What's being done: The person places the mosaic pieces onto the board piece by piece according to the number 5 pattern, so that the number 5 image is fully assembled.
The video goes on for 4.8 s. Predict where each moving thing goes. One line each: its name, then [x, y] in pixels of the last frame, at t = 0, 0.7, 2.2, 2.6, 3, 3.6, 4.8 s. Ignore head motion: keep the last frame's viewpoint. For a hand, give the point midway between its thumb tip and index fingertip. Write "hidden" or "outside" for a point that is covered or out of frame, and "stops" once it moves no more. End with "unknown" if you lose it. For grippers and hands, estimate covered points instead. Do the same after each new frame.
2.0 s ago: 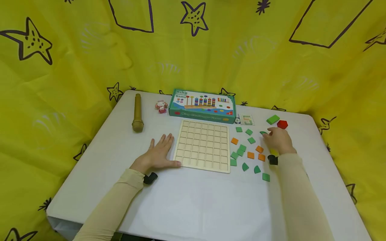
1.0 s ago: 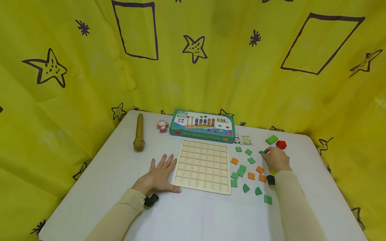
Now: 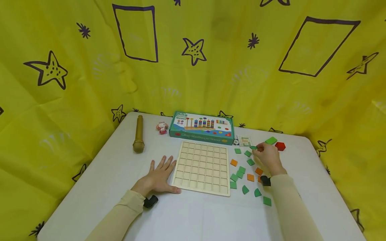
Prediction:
green quarter-circle tile: [253, 148] [210, 148] [197, 152] stops
right hand: [258, 150] [213, 149] [199, 152] [200, 151] [206, 148] [241, 147] [242, 152]

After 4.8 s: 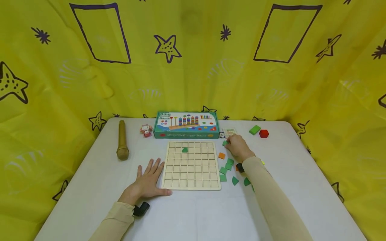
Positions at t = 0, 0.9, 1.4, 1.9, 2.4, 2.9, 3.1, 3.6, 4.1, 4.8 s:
green square tile: [225, 143] [214, 141] [200, 145] [192, 149] stops
right hand: [229, 145] [217, 143] [203, 146] [194, 150] [193, 150] [193, 151] [198, 149] [230, 143] [239, 145] [233, 145]

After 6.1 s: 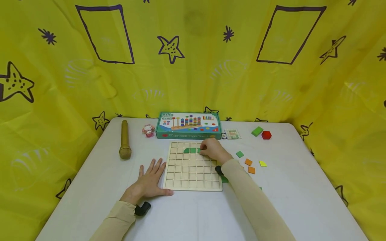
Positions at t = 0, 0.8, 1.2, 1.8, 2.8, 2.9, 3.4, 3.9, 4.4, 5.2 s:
green square tile: [240, 154] hidden hidden [240, 154] [226, 148] [223, 148] [212, 147] [207, 149] stops
right hand: [202, 152] [221, 146] [240, 149] [242, 153] [227, 149] [225, 148] [213, 147] [208, 150] [207, 151] [220, 147]

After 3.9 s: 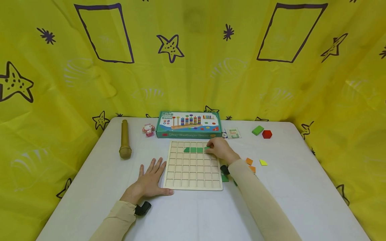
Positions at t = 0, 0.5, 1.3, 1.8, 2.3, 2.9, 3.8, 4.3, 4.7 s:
orange square tile: [224, 156] [224, 156] [224, 156] [224, 156] [224, 156] [224, 155] [214, 148] [195, 150] [188, 155]
right hand: [209, 149] [208, 150] [220, 147] [230, 153] [228, 157] [228, 157] [216, 150] [197, 152] [190, 156]

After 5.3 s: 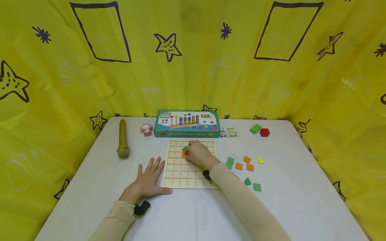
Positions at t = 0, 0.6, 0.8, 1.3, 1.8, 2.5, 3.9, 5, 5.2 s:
orange square tile: [239, 166] [239, 166] [239, 166] [238, 165] [236, 162] [215, 156] [184, 159] stops
right hand: [188, 157] [223, 155] [234, 159] [240, 167] [237, 163] [216, 158] [187, 163] [243, 156] [248, 159]

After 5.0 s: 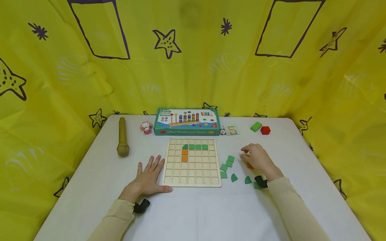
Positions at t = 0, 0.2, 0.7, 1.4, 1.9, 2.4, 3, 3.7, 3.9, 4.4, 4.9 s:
orange square tile: [247, 156] [247, 156] [247, 157] [209, 150] [194, 155] [192, 157] stops
orange square tile: [250, 166] [250, 166] [250, 166] [250, 166] [250, 166] [250, 166] [250, 166] [250, 166] [250, 166] [250, 164] [239, 157]
right hand: [244, 154] [248, 157] [250, 158] [210, 152] [194, 157] [193, 160] [193, 161] [239, 154] [253, 157] [253, 166] [241, 159]

